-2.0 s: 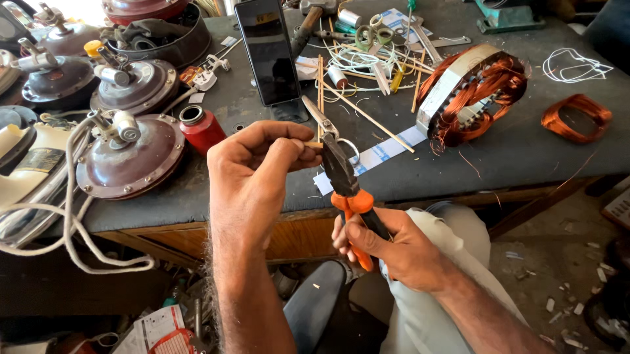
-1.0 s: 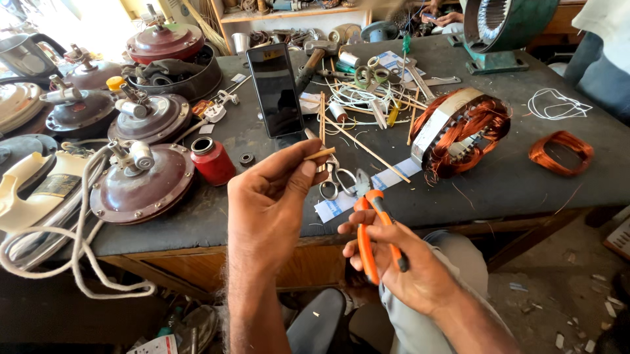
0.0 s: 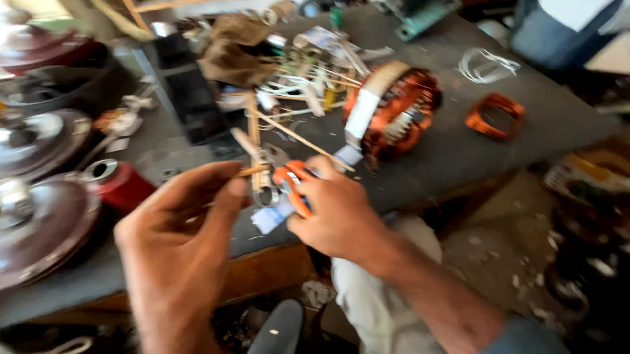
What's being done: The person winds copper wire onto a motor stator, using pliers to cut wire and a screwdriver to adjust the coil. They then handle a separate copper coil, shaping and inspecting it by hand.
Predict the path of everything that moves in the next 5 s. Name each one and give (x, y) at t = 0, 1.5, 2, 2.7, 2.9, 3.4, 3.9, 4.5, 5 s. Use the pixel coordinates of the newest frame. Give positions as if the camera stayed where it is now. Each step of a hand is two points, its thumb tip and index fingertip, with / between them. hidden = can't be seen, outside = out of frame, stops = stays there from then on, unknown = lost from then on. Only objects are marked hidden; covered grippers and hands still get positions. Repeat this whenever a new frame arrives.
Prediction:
orange-handled pliers: (291, 177) (299, 151) stops
short wooden wedge stick: (253, 170) hidden hidden hidden hidden hidden hidden hidden (414, 118)
motor stator with copper windings: (392, 111) (444, 90) (422, 87) (408, 86) (408, 86) (415, 86) (413, 86) (420, 89) (412, 86)
left hand: (239, 188)/(233, 167) (475, 81)/(441, 62) (444, 68)/(415, 58) (420, 55)/(405, 66) (419, 52)/(406, 66) (427, 54)/(408, 62) (424, 63)/(408, 71) (427, 74)/(402, 64) (420, 61)/(407, 71)
right hand: (296, 217)/(298, 202) (432, 125)/(434, 124) (424, 124)/(426, 122) (419, 125)/(423, 123) (419, 126)/(423, 125) (419, 127)/(420, 127) (416, 125)/(418, 126) (421, 118)/(428, 117) (422, 122)/(423, 125)

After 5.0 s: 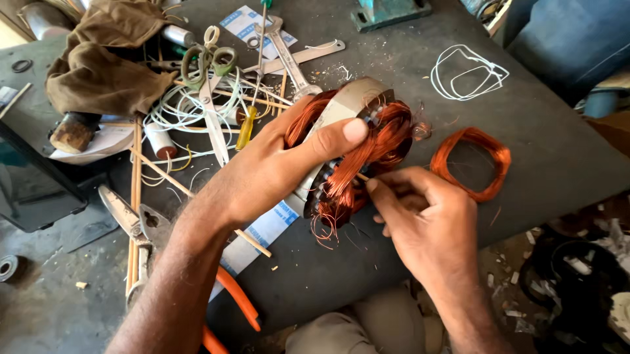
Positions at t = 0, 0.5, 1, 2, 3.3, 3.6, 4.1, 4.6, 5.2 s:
short wooden wedge stick: (363, 177) hidden hidden (349, 197) hidden hidden (354, 190) stops
motor stator with copper windings: (349, 149) (347, 152) (337, 162) (326, 166) (325, 155) (326, 157) (323, 162) (326, 171) (314, 175)
left hand: (351, 131)/(348, 111) (357, 138)/(356, 139) (331, 149)/(342, 147) (320, 145)/(314, 120) (330, 181)/(331, 84) (329, 183)/(330, 90) (332, 190)/(329, 101) (327, 203)/(335, 105) (341, 214)/(305, 118)
right hand: (373, 186)/(376, 187) (371, 181)/(374, 184) (372, 189)/(372, 183) (354, 184)/(361, 169) (339, 225)/(336, 206) (347, 215)/(341, 199) (364, 234)/(367, 213) (410, 245)/(408, 211) (419, 302)/(418, 283)

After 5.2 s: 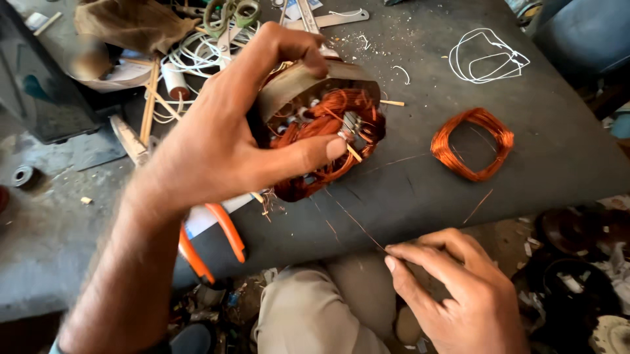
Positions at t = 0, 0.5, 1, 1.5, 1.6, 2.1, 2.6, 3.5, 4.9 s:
motor stator with copper windings: (320, 126) (318, 139) (302, 152) (290, 154) stops
left hand: (335, 151)/(318, 63) (316, 173)/(300, 97) (287, 192)/(262, 127) (278, 216)/(242, 190) (287, 233)/(268, 212) (298, 261)/(288, 246) (328, 243)/(324, 198) (299, 199)/(331, 202) (300, 203)/(330, 202)
right hand: (396, 264)/(398, 248) (404, 272)/(409, 252) (398, 269)/(403, 251) (333, 231)/(328, 210) (329, 214)/(320, 194) (337, 218)/(336, 199) (358, 234)/(363, 218) (339, 213)/(340, 196) (334, 236)/(331, 219)

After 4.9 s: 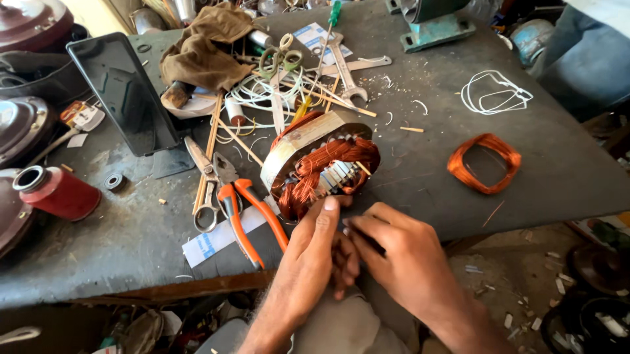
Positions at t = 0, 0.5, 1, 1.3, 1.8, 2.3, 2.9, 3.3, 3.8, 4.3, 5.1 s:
short wooden wedge stick: (364, 168) (364, 168) (364, 168) (364, 168) (364, 168) (364, 168) (364, 168) (371, 166) (379, 164) (380, 164) (349, 175)
motor stator with copper windings: (320, 164) (320, 164) (320, 164) (320, 164) (320, 164) (320, 164) (320, 164) (358, 151) (378, 137) (385, 135) (340, 147)
left hand: (327, 203)/(352, 206) (331, 206)/(351, 204) (344, 214)/(351, 213) (337, 216)/(351, 219) (345, 239)/(342, 240) (343, 240)/(344, 234) (318, 175)/(271, 129) (391, 128)/(362, 102) (451, 102)/(402, 91) (418, 70)/(372, 34) (330, 188)/(319, 109)
right hand: (354, 232)/(352, 217) (349, 226)/(350, 214) (353, 210)/(354, 195) (350, 213)/(350, 202) (385, 205)/(384, 196) (382, 207)/(383, 196) (378, 200)/(393, 176) (358, 170)/(389, 118) (386, 169)/(399, 123) (386, 169)/(400, 126) (498, 77)/(499, 59)

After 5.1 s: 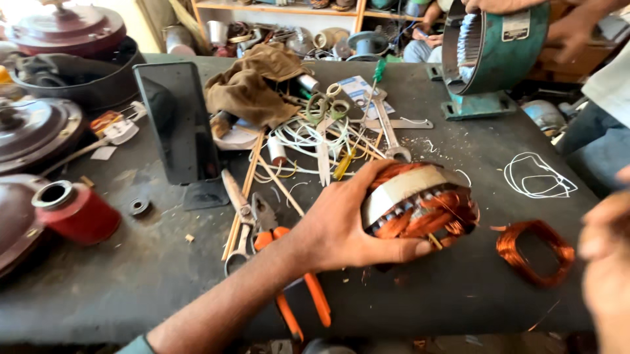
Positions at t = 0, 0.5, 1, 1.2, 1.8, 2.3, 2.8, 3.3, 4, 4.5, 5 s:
short wooden wedge stick: (434, 241) hidden hidden hidden (418, 233) (417, 238) (439, 240) (428, 243) (423, 236) stops
motor stator with copper windings: (418, 206) (398, 189) (402, 187) (419, 201) (421, 195) (425, 198) (440, 195) (436, 199) (431, 189) stops
long green-handled screwdriver: (374, 91) (362, 76) (433, 69) (457, 82) outside outside (470, 345) outside (468, 350) (467, 344) (468, 341)
left hand: (420, 254)/(400, 163) (388, 232)/(387, 160) (409, 222)/(397, 158) (436, 228)/(412, 173) (446, 218)/(413, 157) (483, 211)/(435, 150) (429, 248)/(419, 147) (424, 255)/(416, 161) (423, 247)/(406, 154) (425, 245)/(402, 152) (426, 242)/(402, 153)
right hand: (602, 172)/(599, 154) (383, 99)/(357, 93) (483, 60)/(474, 67) (478, 67)/(473, 66) (585, 117)/(567, 120) outside outside outside outside outside outside/(483, 353)

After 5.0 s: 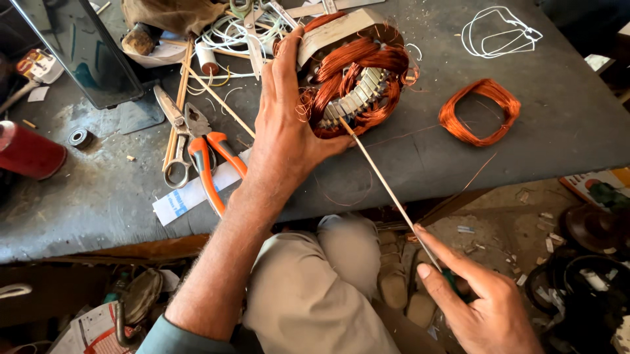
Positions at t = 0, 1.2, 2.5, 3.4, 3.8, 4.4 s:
short wooden wedge stick: (345, 125) (350, 125) (348, 125) (348, 130) (346, 140) (348, 148)
motor stator with copper windings: (349, 75) (345, 79) (343, 78) (350, 79) (350, 94) (350, 99)
long green-handled screwdriver: (409, 222) (441, 214) (424, 219) (408, 227) (396, 219) (403, 225)
left hand: (357, 135)/(292, 31) (334, 8)/(348, 61) (329, 9)/(353, 66) (353, 143)/(296, 41) (354, 152)/(293, 48) (356, 157)/(291, 54)
right hand: (424, 274)/(425, 231) (446, 265)/(456, 224) (434, 271)/(440, 233) (430, 272)/(428, 242) (416, 231)/(410, 205) (403, 240)/(396, 216)

